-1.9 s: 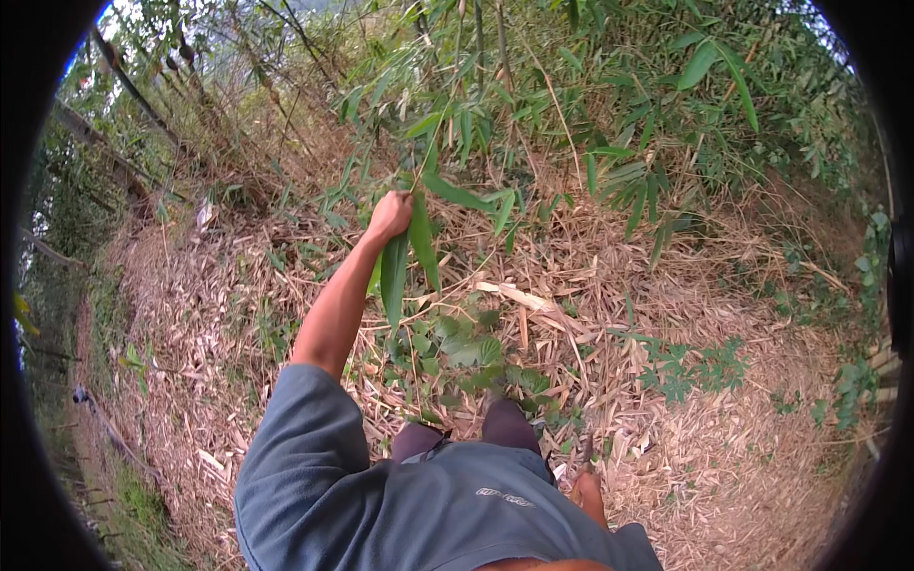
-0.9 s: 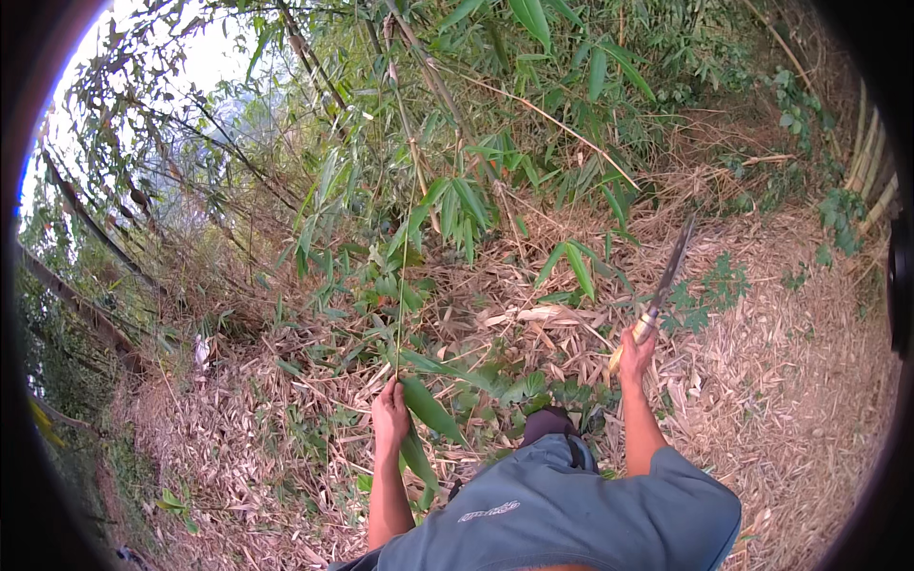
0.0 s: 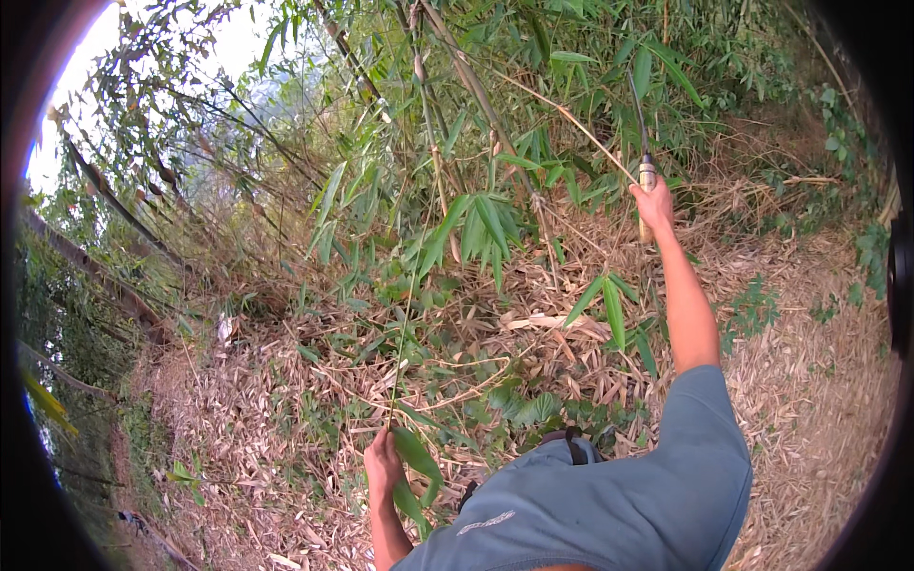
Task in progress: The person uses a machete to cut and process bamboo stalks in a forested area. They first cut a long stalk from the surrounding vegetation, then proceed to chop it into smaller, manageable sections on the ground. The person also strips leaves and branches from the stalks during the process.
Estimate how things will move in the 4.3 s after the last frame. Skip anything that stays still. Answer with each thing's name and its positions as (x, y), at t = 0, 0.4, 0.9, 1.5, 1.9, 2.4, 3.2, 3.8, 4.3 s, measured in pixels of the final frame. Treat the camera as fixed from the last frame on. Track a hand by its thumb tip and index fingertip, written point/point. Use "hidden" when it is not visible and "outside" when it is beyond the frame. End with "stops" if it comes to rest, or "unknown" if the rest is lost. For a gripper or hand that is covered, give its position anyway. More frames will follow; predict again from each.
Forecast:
machete with wooden handle: (644, 147) (608, 190) (576, 241) (556, 286) (554, 310) (578, 330) (633, 295) (623, 242) outside
bamboo stalk with leafy side branches: (493, 121) (498, 113) (518, 127) (494, 120) (477, 120) (412, 166) (400, 200) (380, 189) (366, 196)
thin green leafy bamboo twig: (406, 325) (404, 329) (383, 347) (217, 382) stops
left hand: (389, 435)/(389, 428) (389, 431)/(386, 422) (386, 444)/(386, 445) (482, 176)/(479, 184) (498, 191)/(509, 193) (379, 231)/(394, 236) (387, 333)/(406, 340) (389, 325)/(411, 328) (397, 328)/(410, 336)
right hand: (633, 186)/(643, 183) (591, 225)/(596, 224) (548, 287)/(562, 276) (524, 351)/(538, 344) (526, 368)/(533, 357) (548, 396)/(558, 375) (580, 370)/(594, 358) (572, 329)/(587, 316) outside

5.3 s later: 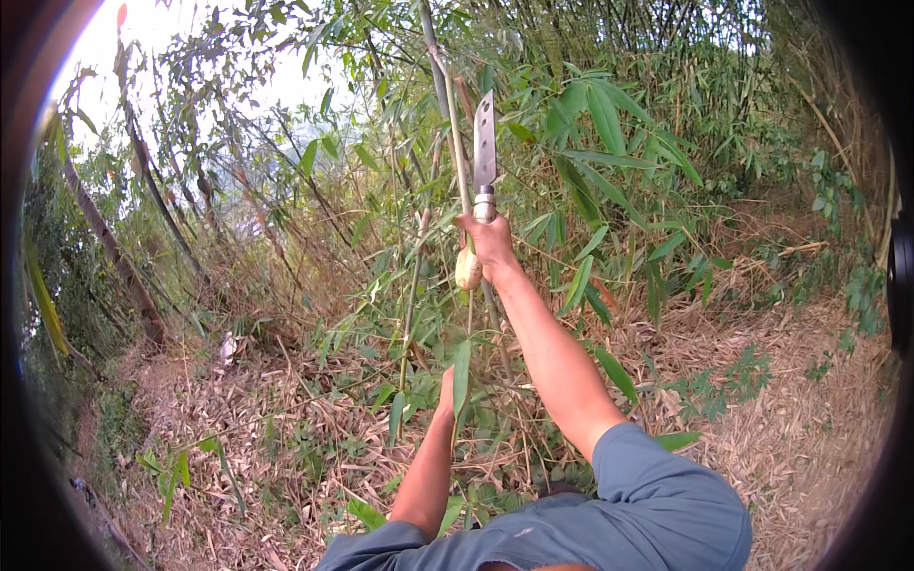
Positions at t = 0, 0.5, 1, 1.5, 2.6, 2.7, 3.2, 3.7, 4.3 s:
machete with wooden handle: (484, 178) (514, 204) (526, 208) (544, 236) (601, 424) (617, 420) (640, 362) (605, 335) (612, 388)
bamboo stalk with leafy side branches: (474, 236) (503, 238) (506, 208) (488, 244) (472, 313) (477, 324) (470, 321) (463, 296) (476, 299)
left hand: (466, 361)/(474, 365) (452, 336)/(458, 337) (484, 138)/(490, 145) (449, 137)/(452, 152) (423, 225)/(419, 237) (430, 234)/(437, 246) (435, 222)/(439, 238) (410, 198)/(418, 220) (412, 173)/(416, 189)
right hand: (455, 222)/(465, 215) (484, 243)/(493, 240) (492, 248)/(500, 246) (521, 279)/(528, 285) (572, 475)/(582, 471) (591, 470)/(600, 466) (622, 429)/(628, 418) (602, 393)/(610, 387) (603, 432)/(609, 432)

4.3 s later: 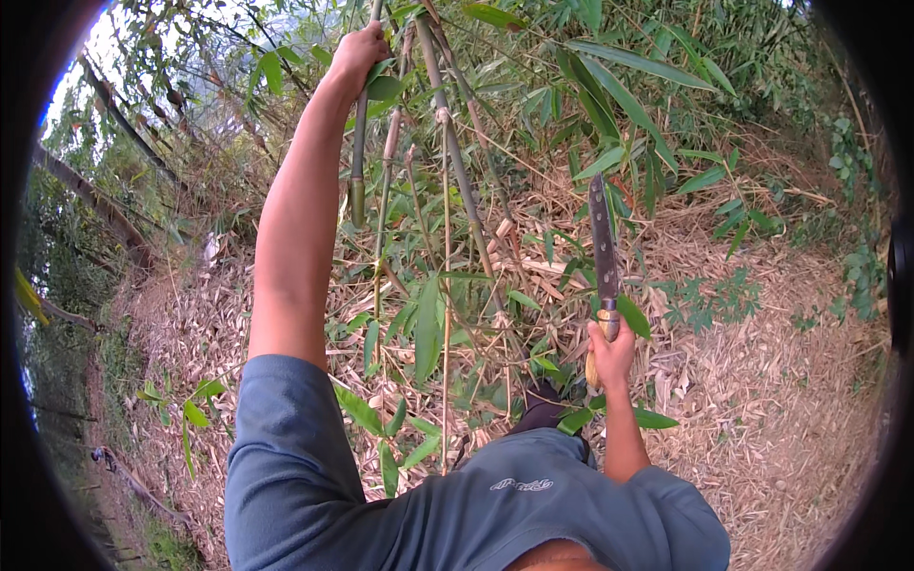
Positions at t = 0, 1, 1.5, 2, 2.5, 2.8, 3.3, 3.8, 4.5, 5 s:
machete with wooden handle: (606, 274) (606, 238) (642, 285) (635, 333) (615, 329) (603, 326) (753, 206) (466, 278) (497, 258) (521, 244)
bamboo stalk with leafy side branches: (454, 157) (457, 178) (465, 199) (465, 201) (460, 192) (469, 198) (464, 203) (440, 177) (474, 189) (449, 190)
left hand: (380, 22)/(385, 38) (370, 32)/(376, 51) (366, 33)/(368, 41) (374, 32)/(372, 39) (367, 24)/(364, 28) (381, 37)/(381, 37) (382, 44)/(386, 47) (395, 49)/(398, 58) (413, 54)/(409, 58) (383, 71)/(383, 82)
right hand: (592, 323)/(598, 324) (576, 301)/(580, 285) (610, 327)/(615, 317) (605, 366)/(611, 356) (588, 372)/(593, 360) (573, 377)/(579, 363) (701, 213)/(721, 192) (488, 240)/(492, 233) unknown

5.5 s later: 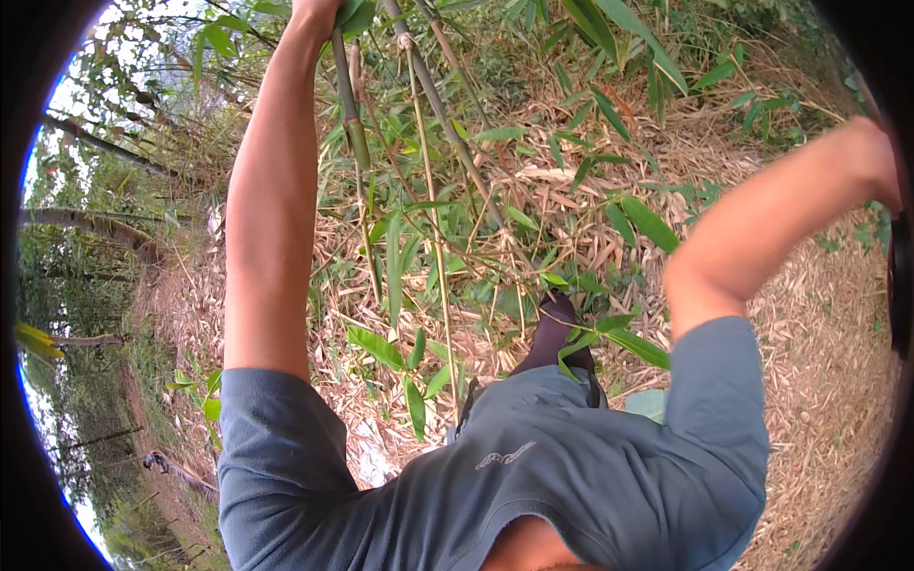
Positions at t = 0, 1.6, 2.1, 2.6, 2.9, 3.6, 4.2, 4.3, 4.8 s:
machete with wooden handle: hidden (749, 180) (683, 326) (568, 175) (644, 227) (628, 191) (621, 314) (623, 333) (620, 414)
bamboo stalk with leafy side branches: (440, 111) (409, 94) (419, 140) (419, 140) (419, 140) (429, 171) (440, 351) (444, 368) (470, 425)
left hand: outside outside outside (442, 329)/(442, 329) (465, 183)/(461, 183) (556, 216)/(561, 228) (606, 379)/(610, 384) (610, 395)/(614, 399) (616, 435)/(611, 447)

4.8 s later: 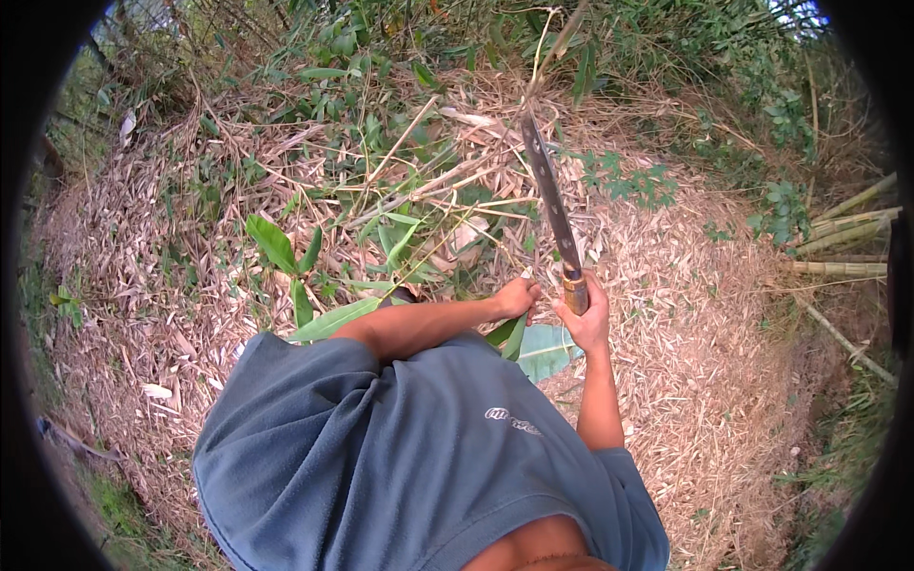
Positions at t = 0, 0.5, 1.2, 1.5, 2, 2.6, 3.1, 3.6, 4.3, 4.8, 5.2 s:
machete with wooden handle: (558, 221) (525, 189) (425, 224) (408, 226) (508, 166) (568, 300) (731, 351) (702, 315) (639, 323) (690, 372) (698, 432)
bamboo stalk with leafy side branches: (426, 190) (415, 216) (344, 206) (328, 199) (364, 185) (355, 167) (490, 121) (542, 304) (496, 356) (484, 329) (487, 294)
left hand: (541, 286)/(536, 302) (545, 304)/(541, 318) (503, 302)/(503, 313) (494, 303)/(497, 318) (340, 224)/(355, 221) (351, 120)/(364, 138) (517, 124)/(516, 136) (523, 260)/(528, 245) (496, 314)/(492, 289) (427, 248)/(443, 270) (433, 223)/(453, 241)
right hand: (556, 304)/(564, 277) (540, 267)/(544, 233) (462, 265)/(462, 240) (455, 265)/(454, 244) (510, 278)/(514, 246) (528, 356)/(541, 343) (610, 358)/(634, 351) (605, 309)/(635, 301) (542, 338)/(570, 330) (573, 360)/(598, 367) (592, 387)/(616, 393)

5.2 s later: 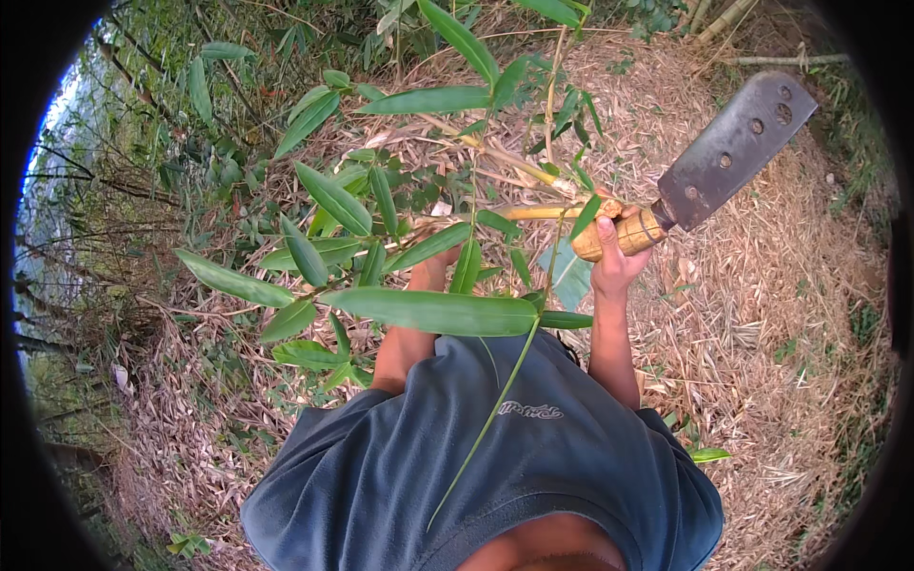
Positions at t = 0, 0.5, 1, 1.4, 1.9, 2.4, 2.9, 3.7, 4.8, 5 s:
machete with wooden handle: (703, 183) (623, 217) (653, 233) (618, 154) (520, 164) (621, 177) (639, 189) (560, 110) (539, 96) (562, 93)
bamboo stalk with leafy side branches: (478, 217) (390, 135) (382, 157) (418, 129) (406, 108) (370, 153) (384, 169) (384, 153) (430, 226) (438, 222)
left hand: (409, 231)/(434, 231) (320, 119)/(326, 141) (389, 127)/(355, 118) (443, 97)/(391, 78) (429, 50)/(361, 40) (309, 90)/(305, 129) (348, 104)/(314, 136) (359, 72)/(352, 79) (420, 172)/(418, 186) (431, 170)/(435, 182)
right hand: (604, 219)/(625, 210) (584, 248)/(589, 249) (603, 288)/(613, 288) (577, 240)/(584, 227) (505, 233)/(507, 223) (592, 238)/(597, 232) (594, 244)/(599, 243) (523, 147)/(522, 135) (506, 155)/(489, 135) (516, 160)/(508, 143)

